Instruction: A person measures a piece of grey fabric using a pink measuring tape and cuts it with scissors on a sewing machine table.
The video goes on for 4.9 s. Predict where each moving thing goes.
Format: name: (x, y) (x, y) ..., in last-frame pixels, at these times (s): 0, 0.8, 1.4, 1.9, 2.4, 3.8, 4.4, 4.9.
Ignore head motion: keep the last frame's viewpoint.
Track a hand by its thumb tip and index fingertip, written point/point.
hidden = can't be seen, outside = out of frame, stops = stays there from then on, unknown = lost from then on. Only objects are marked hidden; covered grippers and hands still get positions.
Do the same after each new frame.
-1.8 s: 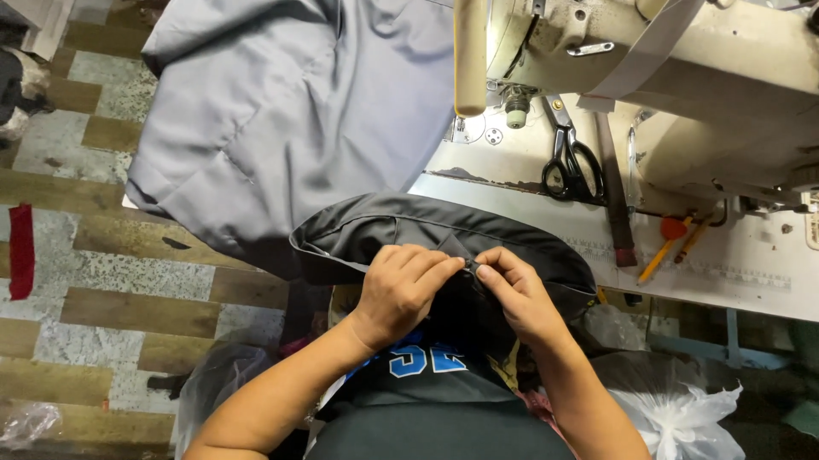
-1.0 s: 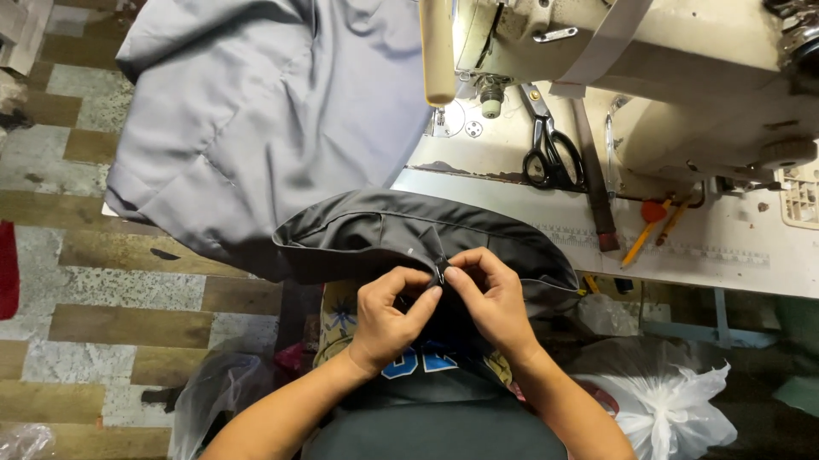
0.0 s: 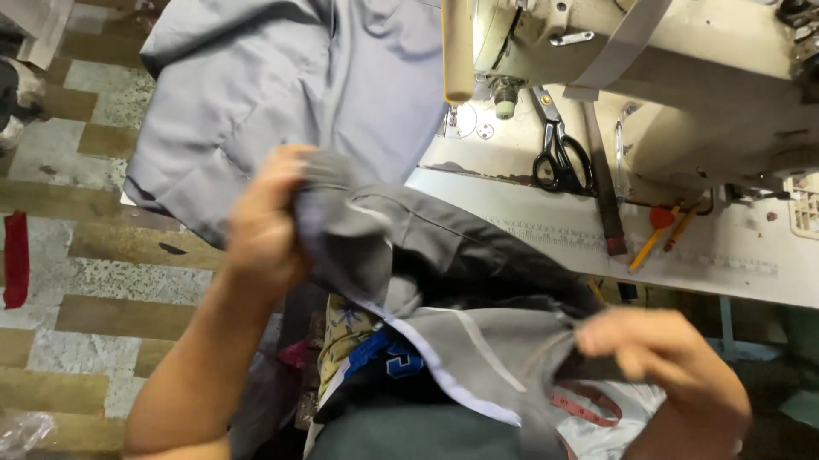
dark grey garment: (442, 294) (446, 275) (426, 302) (573, 316) (542, 355) (470, 269) (537, 298) (500, 295)
left hand: (317, 180)/(336, 168) (339, 213)/(351, 218) (415, 330)/(466, 269) (435, 294)/(450, 281) (333, 387)/(308, 371) (357, 222)/(364, 210) (436, 304)/(417, 304) (451, 288)/(455, 265)
right hand: (625, 361)/(588, 344) (528, 232)/(514, 221) (436, 303)/(410, 280) (785, 329)/outside (772, 332)/(784, 311) (598, 230)/(593, 235) (566, 282)/(550, 294) (608, 286)/(592, 303)

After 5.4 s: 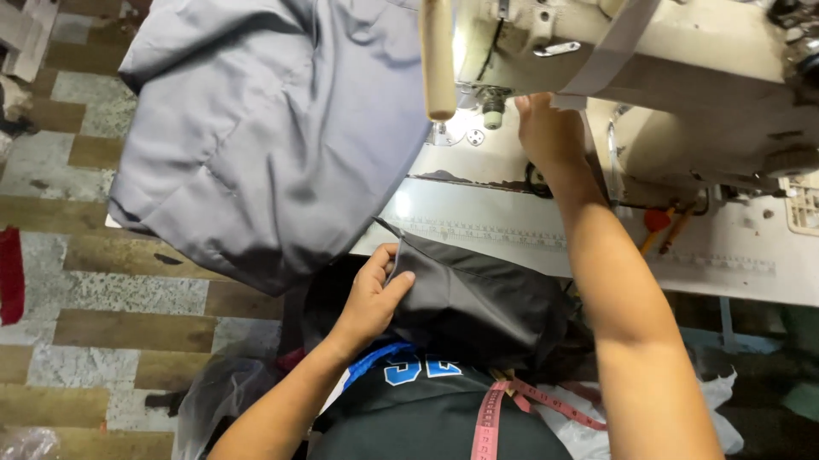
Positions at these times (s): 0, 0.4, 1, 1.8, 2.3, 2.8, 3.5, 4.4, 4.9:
dark grey garment: (467, 300) (461, 297) (481, 305) (440, 298) (448, 297) (456, 298) (451, 311) (459, 287) (455, 301)
black-handled scissors: (537, 176) (558, 196) (603, 240) (483, 288) (490, 289) (523, 294) (511, 265) (514, 276) (495, 268)
left hand: (412, 273)/(417, 255) (405, 262)/(406, 261) (419, 254)/(424, 262) (447, 264)/(452, 258) (448, 266)/(454, 260) (440, 264)/(445, 265) (429, 283)/(439, 277) (445, 237)/(448, 222) (446, 242)/(449, 225)
right hand: (522, 101)/(541, 112) (526, 117)/(529, 119) (589, 200)/(585, 227) (465, 289)/(463, 288) (470, 289)/(467, 291) (502, 269)/(497, 270) (467, 268)/(471, 251) (481, 249)/(481, 247) (473, 261)/(472, 257)

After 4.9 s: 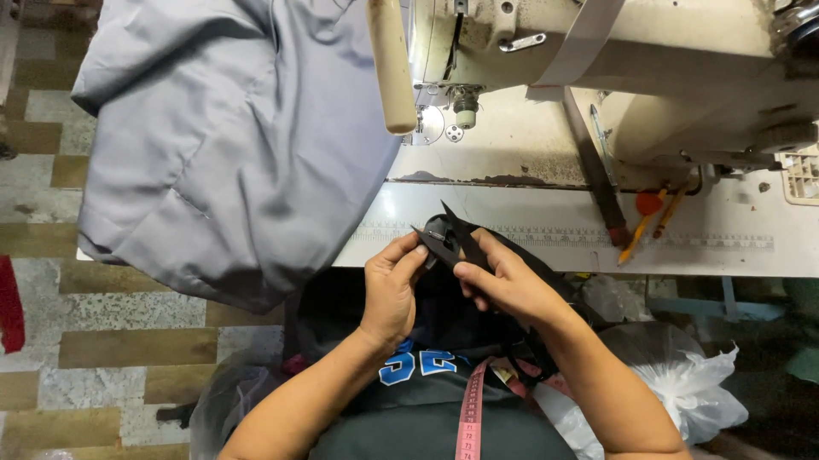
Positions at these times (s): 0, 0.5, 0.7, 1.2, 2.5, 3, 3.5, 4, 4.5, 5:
dark grey garment: (442, 307) (439, 306) (439, 307) (434, 298) (428, 303) (437, 304) (456, 291) (452, 293) (442, 295) (458, 297)
black-handled scissors: (476, 275) (476, 271) (471, 268) (467, 263) (463, 255) (466, 251) (547, 200) (551, 202) (542, 194) (542, 194)
left hand: (428, 246)/(430, 228) (424, 248)/(426, 230) (422, 254)/(422, 236) (409, 242)/(414, 231) (415, 248)/(409, 243) (412, 249)/(412, 240) (397, 235)/(392, 232) (419, 247)/(410, 242) (425, 263)/(413, 254) (420, 249)/(417, 253)
right hand: (456, 265)/(456, 260) (457, 262)/(455, 259) (451, 261)/(447, 259) (443, 236)/(443, 234) (432, 249)/(432, 249) (433, 235)/(434, 235) (489, 170)/(486, 153) (480, 163)/(489, 153) (454, 212)/(457, 209) (456, 214)/(474, 210)

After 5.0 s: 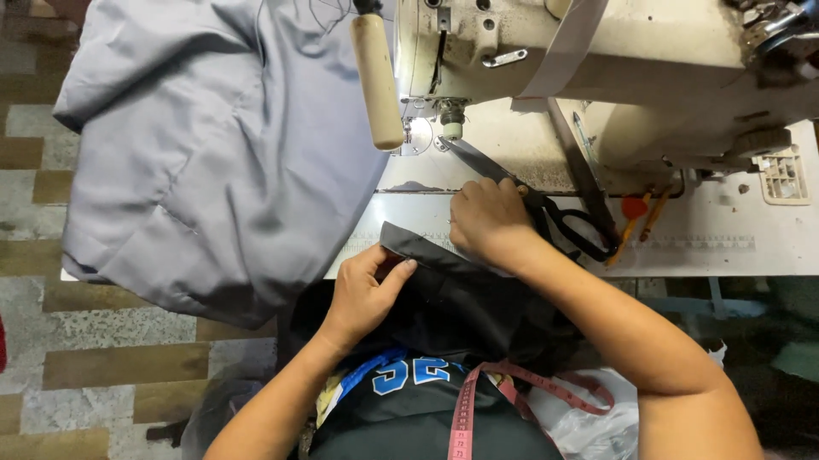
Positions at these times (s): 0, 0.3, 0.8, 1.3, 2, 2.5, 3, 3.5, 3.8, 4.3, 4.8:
dark grey garment: (454, 304) (449, 299) (449, 300) (450, 301) (449, 303) (455, 314) (453, 321) (438, 315) stops
black-handled scissors: (535, 202) (535, 202) (535, 202) (535, 202) (535, 202) (537, 214) (534, 285) (496, 364) (496, 357) stops
left hand: (415, 258)/(412, 262) (418, 260)/(414, 259) (409, 259)/(406, 260) (412, 263)/(410, 263) (419, 259)/(413, 263) (419, 274)/(416, 274) (434, 299)/(432, 292) (441, 317)/(442, 313) (438, 317)/(444, 312) (441, 319)/(443, 329) (441, 316)/(446, 308)
right hand: (450, 220)/(467, 217) (463, 216)/(460, 225) (460, 205)/(455, 210) (455, 214)/(458, 220) (528, 135)/(533, 138) (480, 179)/(477, 163) (504, 274)/(494, 251) (473, 354)/(473, 349) (470, 349)/(470, 346) (472, 343)/(473, 337) (476, 348)/(466, 341)

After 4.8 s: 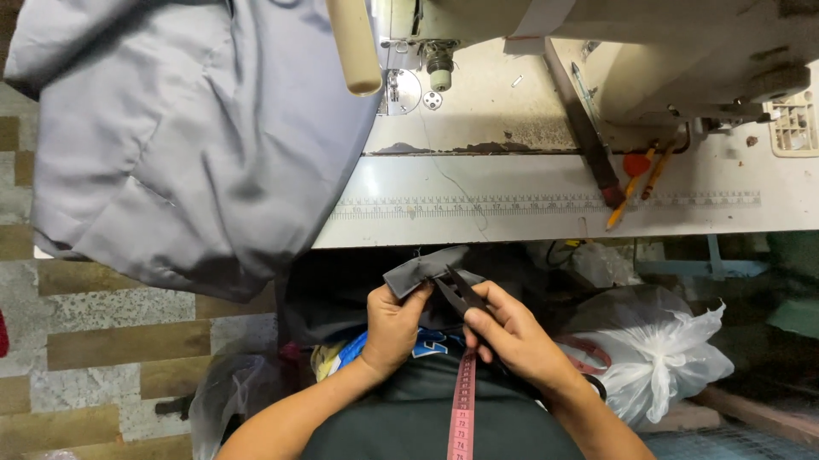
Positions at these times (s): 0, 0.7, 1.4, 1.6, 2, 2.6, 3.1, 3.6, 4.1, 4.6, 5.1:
dark grey garment: (426, 277) (428, 283) (431, 283) (431, 281) (431, 281) (439, 288) (444, 295) (449, 311) (458, 288) (446, 283) (469, 277)
black-handled scissors: (493, 319) (495, 322) (497, 326) (499, 328) (497, 326) (499, 321) (518, 324) (484, 297) (524, 232) (507, 288) (502, 324)
left hand: (432, 282)/(437, 274) (434, 297)/(438, 304) (423, 289)/(415, 307) (437, 293)/(440, 284) (439, 294)/(440, 291) (431, 295)/(431, 295) (435, 275)/(436, 281) (452, 295)/(451, 299) (430, 265)/(428, 264) (432, 279)/(435, 282) (460, 293)/(453, 301)
right hand: (468, 312)/(459, 307) (468, 311)/(467, 311) (471, 317)/(468, 316) (471, 318)/(470, 317) (471, 315)/(471, 312) (476, 311)/(469, 302) (471, 317)/(478, 306) (453, 284)/(454, 279) (482, 215)/(497, 188) (451, 299)/(455, 291) (483, 318)/(480, 321)

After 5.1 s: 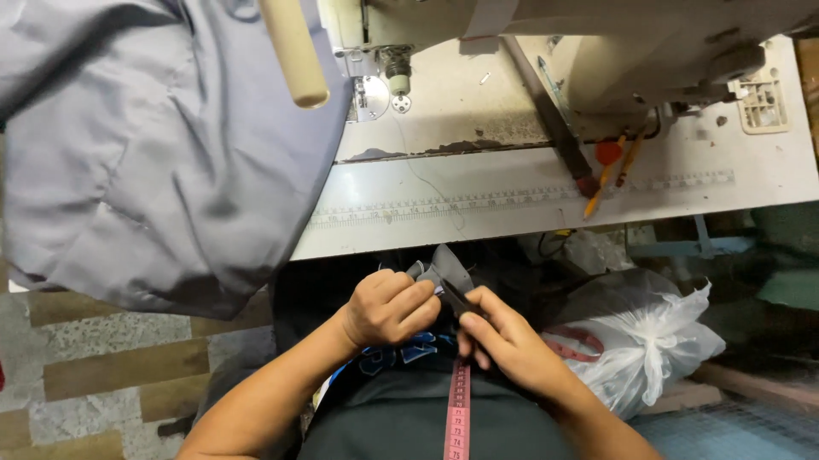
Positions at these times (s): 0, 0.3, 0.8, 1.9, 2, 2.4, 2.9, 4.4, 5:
dark grey garment: (442, 279) (455, 282) (454, 283) (447, 271) (447, 271) (443, 271) (441, 271) (447, 264) (444, 259)
black-handled scissors: (484, 322) (505, 308) (508, 299) (509, 311) (509, 311) (509, 315) (504, 312) (508, 278) (506, 264)
left hand: (433, 295)/(428, 304) (447, 299)/(442, 300) (421, 259)/(467, 298) (460, 274)/(467, 267) (459, 275)/(466, 267) (463, 278)/(463, 280) (465, 280)/(465, 274) (447, 264)/(446, 264) (449, 262)/(451, 271)
right hand: (463, 317)/(461, 321) (479, 297)/(479, 277) (458, 295)/(466, 295) (477, 298)/(479, 297) (476, 296)/(477, 298) (478, 302)/(478, 304) (472, 298)/(472, 302) (467, 257)/(477, 264) (468, 248)/(484, 243)

